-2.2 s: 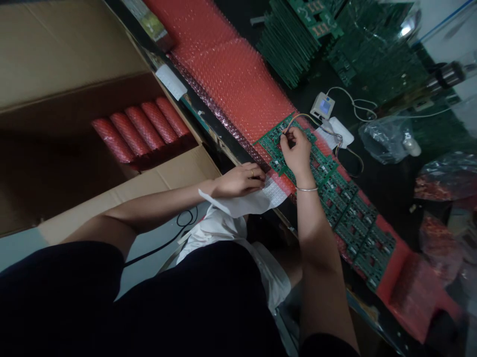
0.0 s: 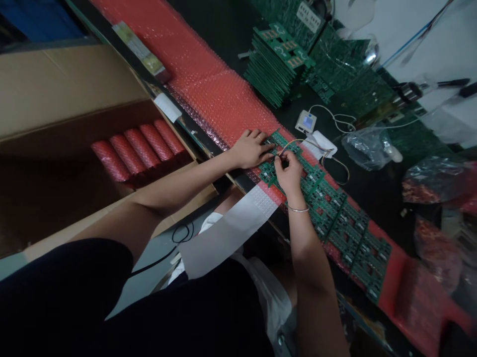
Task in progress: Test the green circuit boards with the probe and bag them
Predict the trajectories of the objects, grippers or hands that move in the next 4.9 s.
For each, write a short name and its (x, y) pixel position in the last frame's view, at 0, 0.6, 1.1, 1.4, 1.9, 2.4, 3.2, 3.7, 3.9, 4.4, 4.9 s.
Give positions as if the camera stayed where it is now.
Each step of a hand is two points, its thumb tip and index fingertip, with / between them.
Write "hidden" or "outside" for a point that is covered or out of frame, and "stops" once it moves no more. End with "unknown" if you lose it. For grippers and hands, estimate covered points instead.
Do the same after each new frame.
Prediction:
white cabled test probe: (281, 154) (305, 142) (363, 187) hidden hidden hidden hidden hidden hidden hidden hidden
red bubble wrap bundle: (420, 302) (420, 302) (420, 302) (426, 297) (429, 297) (435, 292) (393, 268) (395, 262) (402, 266) (417, 263) (370, 240)
green circuit board: (370, 266) (370, 266) (370, 266) (370, 266) (370, 266) (388, 264) hidden hidden hidden hidden hidden
green circuit board: (348, 233) (348, 233) (348, 233) (348, 233) (348, 233) (348, 233) (348, 233) (353, 234) (355, 240) (365, 245) hidden
green circuit board: (326, 205) (326, 205) (326, 205) (326, 205) (326, 205) (326, 205) (326, 205) (326, 205) (326, 205) (326, 205) (336, 212)
left hand: (271, 156)/(274, 147) (271, 153)/(274, 146) (285, 172)/(321, 166) (365, 269)/(369, 261) (396, 312)/(400, 285) (373, 289)/(384, 257) (375, 281)/(371, 256) (347, 253)/(354, 231) (351, 261)/(358, 237) (361, 265)/(369, 242) (337, 233)/(339, 214)
right hand: (277, 157)/(278, 158) (299, 140)/(300, 140) (354, 179)/(362, 179) (428, 294)/(440, 305) (429, 308)/(448, 295) (428, 299)/(450, 280) (390, 265)/(400, 260) (399, 266)/(411, 248) (402, 268)/(410, 248) (401, 258)/(406, 246) (349, 231)/(370, 217)

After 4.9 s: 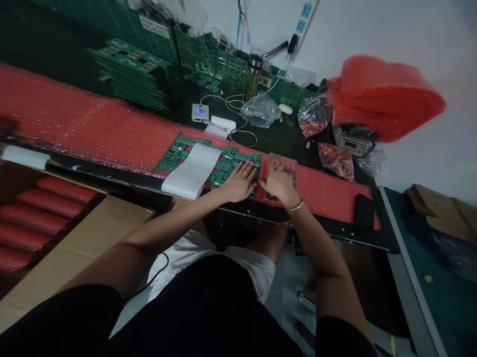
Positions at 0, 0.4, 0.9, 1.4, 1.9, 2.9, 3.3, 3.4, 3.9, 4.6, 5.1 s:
red bubble wrap bundle: (279, 177) (284, 180) (306, 180) (292, 172) (270, 179) (309, 179) (296, 171) (290, 172) (273, 176) (308, 178) (294, 170)
green circuit board: (246, 171) (250, 171) (272, 184) (270, 182) hidden hidden hidden hidden hidden hidden hidden
green circuit board: (224, 167) (224, 167) (224, 167) (224, 167) (229, 167) (274, 182) (271, 182) (269, 180) hidden hidden hidden
green circuit board: (177, 155) (177, 155) (177, 155) (177, 155) (177, 155) (177, 155) (177, 155) (177, 155) (177, 155) (275, 180) (270, 177)
left hand: (256, 185)/(257, 171) (274, 200)/(272, 183) (279, 200)/(279, 180) (274, 199)/(271, 174) (256, 205)/(251, 175) (275, 201)/(280, 184) (273, 204)/(271, 175) (262, 206)/(260, 173) (261, 199)/(260, 178) (277, 195)/(276, 177) (273, 194)/(274, 175)
right hand: (264, 179)/(275, 161) (293, 178)/(299, 169) (309, 181)/(312, 162) (285, 174)/(288, 158) (265, 171)/(275, 161) (310, 180)/(320, 161) (289, 173)/(294, 158) (278, 176)/(286, 153) (280, 174)/(288, 172) (311, 179)/(320, 161) (289, 169)/(295, 154)

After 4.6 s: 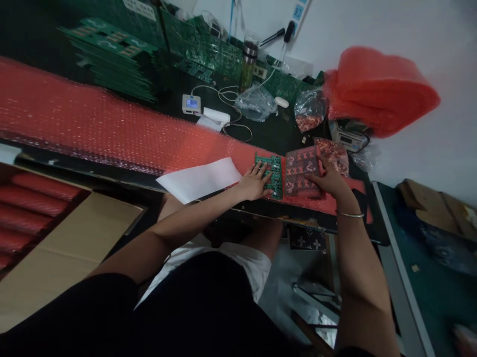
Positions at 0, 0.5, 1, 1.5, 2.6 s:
red bubble wrap bundle: (303, 173) (291, 165) (275, 161) (269, 170) (300, 118)
green circuit board: (269, 176) (263, 171) (253, 162) hidden hidden
left hand: (271, 190)/(270, 172) (267, 189)/(268, 171) (260, 184)/(260, 162) (238, 168)/(227, 152) (292, 113)/(288, 98)
right hand: (306, 174)/(315, 156) (283, 164)/(290, 148) (263, 167)/(275, 140) (266, 164)/(278, 157) (288, 125)/(306, 118)

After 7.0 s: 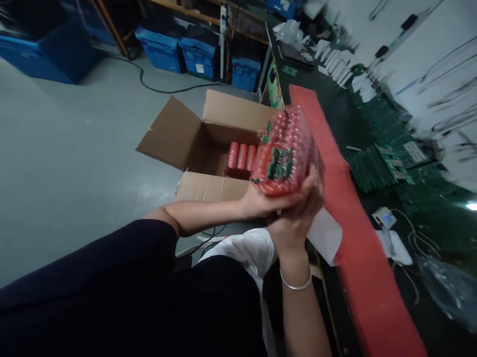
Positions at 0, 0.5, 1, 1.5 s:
red bubble wrap bundle: (285, 154) (223, 141) (211, 148) (219, 154)
left hand: (302, 199)/(294, 177) (225, 140)/(221, 135) (216, 159)/(221, 157) (214, 156)/(216, 152)
right hand: (275, 199)/(308, 173) (228, 176)/(242, 150) (252, 226)/(265, 217) (253, 225)/(262, 223)

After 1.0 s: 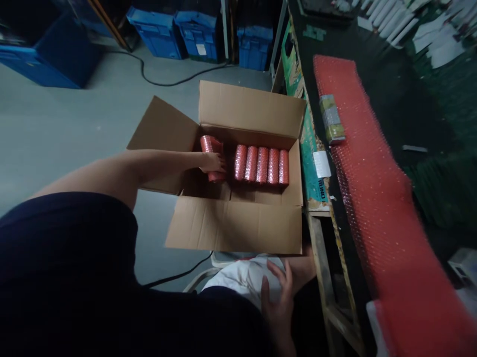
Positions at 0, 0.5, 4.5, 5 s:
red bubble wrap bundle: (213, 159) (226, 160) hidden hidden
left hand: (220, 172)/(226, 169) (220, 163)/(222, 158) (475, 199)/outside outside

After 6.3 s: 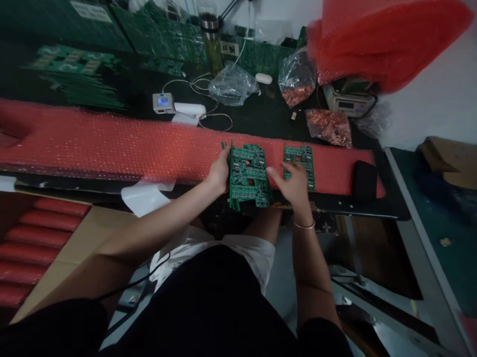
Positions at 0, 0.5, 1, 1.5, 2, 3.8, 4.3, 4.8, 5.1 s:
green circuit board: (249, 176) (266, 160) (272, 166) stops
green circuit board: hidden (228, 162) (220, 162) (228, 163) (235, 163) (244, 161) stops
green circuit board: hidden hidden hidden (182, 165) (182, 173) hidden (206, 153) (212, 157) (211, 158)
green circuit board: hidden hidden hidden hidden hidden hidden (134, 120) (174, 146) (170, 151)
left hand: (230, 143)/(243, 155) (206, 137)/(211, 146) (197, 133)/(204, 144) (157, 133)/(181, 145) (166, 142)/(186, 157) unknown
right hand: (270, 168)/(278, 167) (277, 152)/(275, 158) (238, 159)/(247, 149) (223, 169)/(229, 157) (224, 173)/(233, 159) unknown

